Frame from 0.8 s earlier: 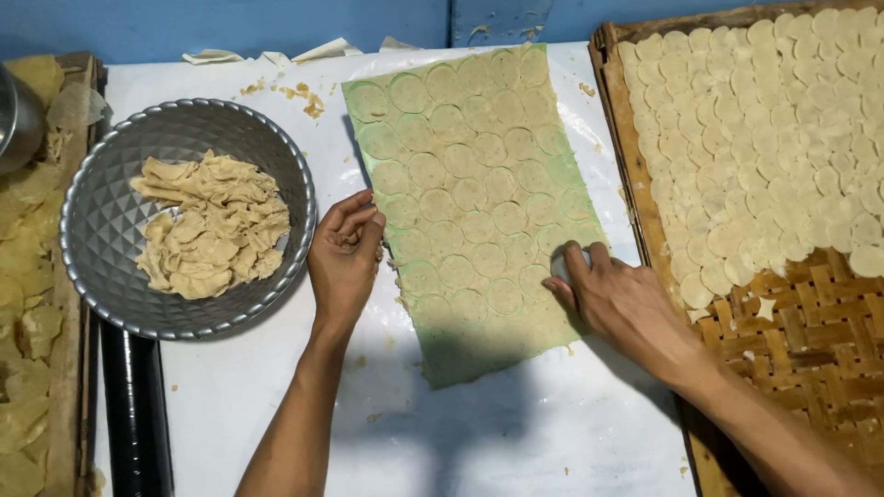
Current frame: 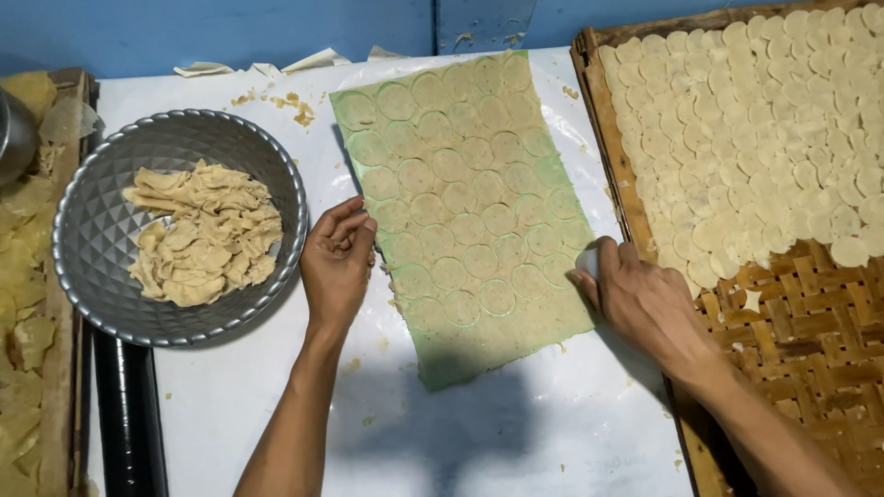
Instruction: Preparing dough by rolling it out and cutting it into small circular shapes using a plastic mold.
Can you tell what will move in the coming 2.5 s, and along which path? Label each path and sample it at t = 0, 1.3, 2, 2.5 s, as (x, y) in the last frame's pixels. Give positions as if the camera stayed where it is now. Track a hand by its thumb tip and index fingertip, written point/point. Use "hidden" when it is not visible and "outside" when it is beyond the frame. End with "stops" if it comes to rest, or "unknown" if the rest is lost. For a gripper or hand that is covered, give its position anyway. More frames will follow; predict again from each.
small white plastic mold: (588, 264) (579, 338) (428, 330) (438, 334)
right hand: (580, 276)/(601, 257) (565, 344)/(585, 340) (413, 345)/(442, 318) (431, 350)/(438, 315)

